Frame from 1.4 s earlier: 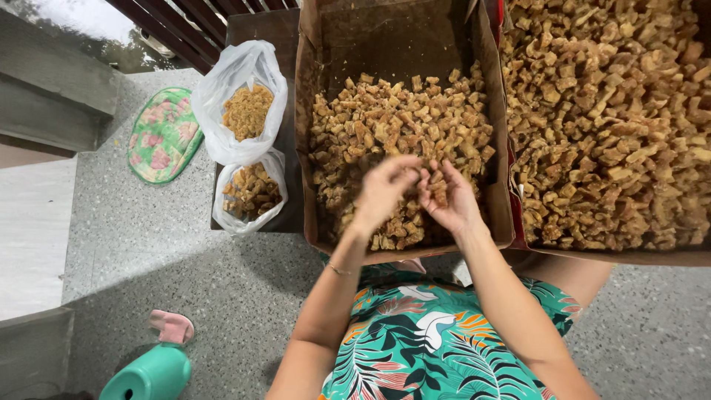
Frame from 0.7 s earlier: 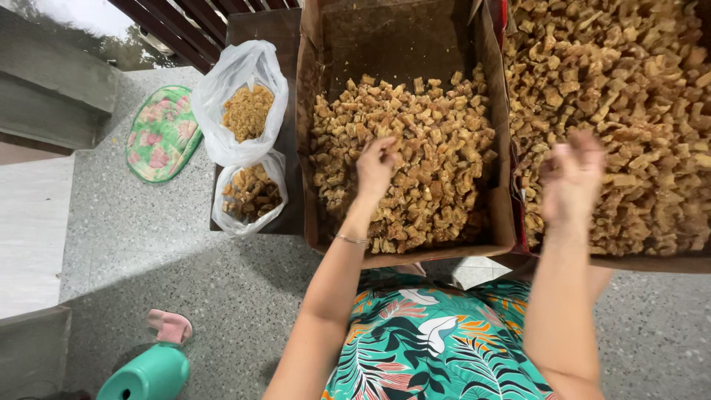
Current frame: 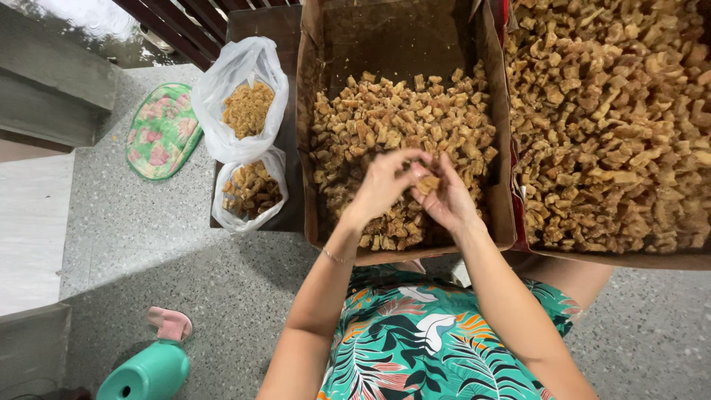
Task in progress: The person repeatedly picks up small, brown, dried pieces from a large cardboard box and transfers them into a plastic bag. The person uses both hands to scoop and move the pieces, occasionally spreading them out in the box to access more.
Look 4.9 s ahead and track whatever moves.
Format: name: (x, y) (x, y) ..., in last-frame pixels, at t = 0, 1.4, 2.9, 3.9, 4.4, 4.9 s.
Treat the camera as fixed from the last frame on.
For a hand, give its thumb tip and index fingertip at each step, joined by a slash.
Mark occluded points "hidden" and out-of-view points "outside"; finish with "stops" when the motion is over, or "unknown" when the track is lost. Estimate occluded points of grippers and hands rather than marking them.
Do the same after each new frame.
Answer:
handful of brown dried pieces: (428, 184) (441, 176) (448, 173) (472, 178) (460, 176) (431, 181)
left hand: (412, 167)/(418, 152) (421, 158)/(428, 147) (431, 167)/(435, 156) (385, 160)/(380, 143) (388, 159)/(396, 150) (409, 157)/(420, 150)
right hand: (447, 158)/(426, 160) (457, 148)/(434, 144) (458, 163)/(450, 157) (480, 162)/(476, 153) (473, 157)/(459, 155) (437, 169)/(429, 167)

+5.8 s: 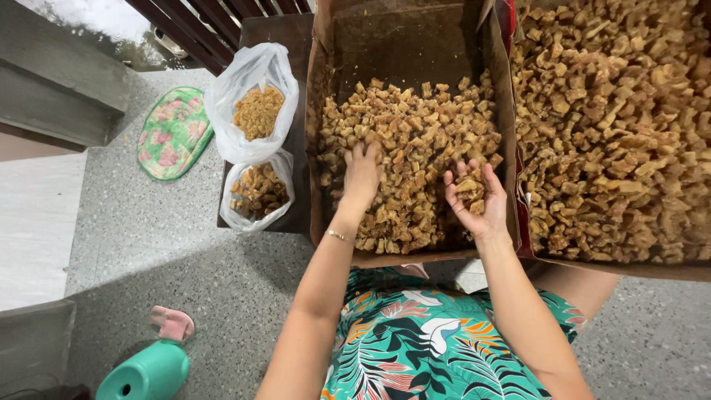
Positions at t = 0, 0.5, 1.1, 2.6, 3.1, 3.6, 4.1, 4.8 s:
handful of brown dried pieces: (470, 190) (463, 185) (450, 178) (476, 189) (457, 188) (452, 185) (446, 185) (442, 188)
left hand: (381, 170)/(379, 146) (391, 158)/(398, 154) (412, 164)/(419, 152) (376, 172)/(379, 162) (405, 156)/(418, 144) (431, 179)/(442, 153) (439, 177)/(441, 149) (433, 162)/(437, 156)
right hand: (488, 166)/(476, 164) (480, 159)/(466, 158) (464, 158)/(450, 157) (495, 165)/(484, 161) (471, 166)/(465, 155) (475, 162)/(454, 155) (454, 167)/(447, 165) (455, 167)/(444, 165)

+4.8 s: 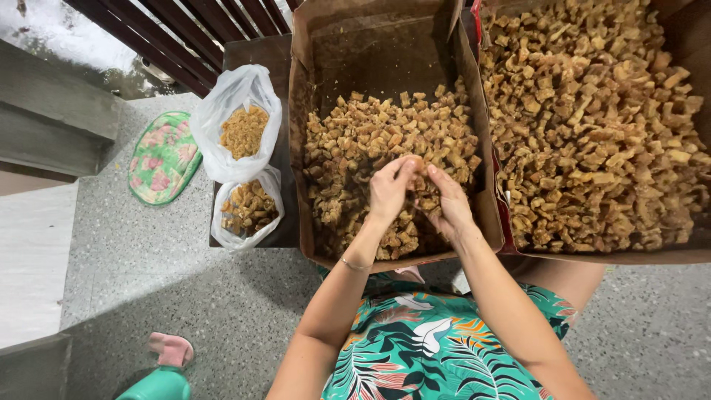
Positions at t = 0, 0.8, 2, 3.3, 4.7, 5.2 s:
handful of brown dried pieces: (424, 189) (455, 183) hidden hidden hidden hidden
handful of brown dried pieces: hidden hidden (428, 195) (450, 193) (459, 193) (425, 179)
left hand: (413, 165)/(417, 158) (366, 163)/(371, 150) (377, 164)/(381, 154) (332, 187)/(335, 183) (398, 194)/(396, 174) (410, 191)/(429, 148)
right hand: (434, 168)/(424, 167) (468, 161)/(449, 153) (439, 165)/(429, 175) (456, 168)/(453, 174) (470, 169)/(461, 169) (452, 154)/(424, 153)

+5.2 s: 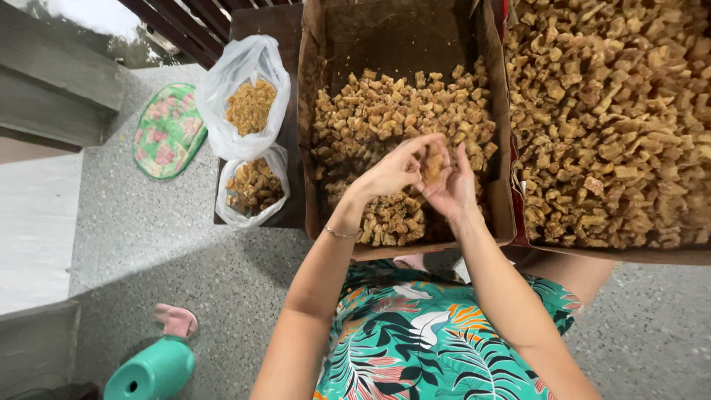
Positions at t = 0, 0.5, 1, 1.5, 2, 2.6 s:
handful of brown dried pieces: (433, 169) (444, 175) (440, 177) (450, 170) (443, 171) (452, 179)
left hand: (418, 181)/(440, 137) (431, 154)/(434, 148) (425, 164)/(428, 158) (412, 159)/(420, 155) (431, 175)/(437, 160) (415, 150)/(425, 141)
right hand: (463, 145)/(434, 141) (457, 149)/(434, 160) (455, 153)/(435, 160) (467, 153)/(455, 149) (457, 153)/(438, 154) (483, 153)/(454, 144)

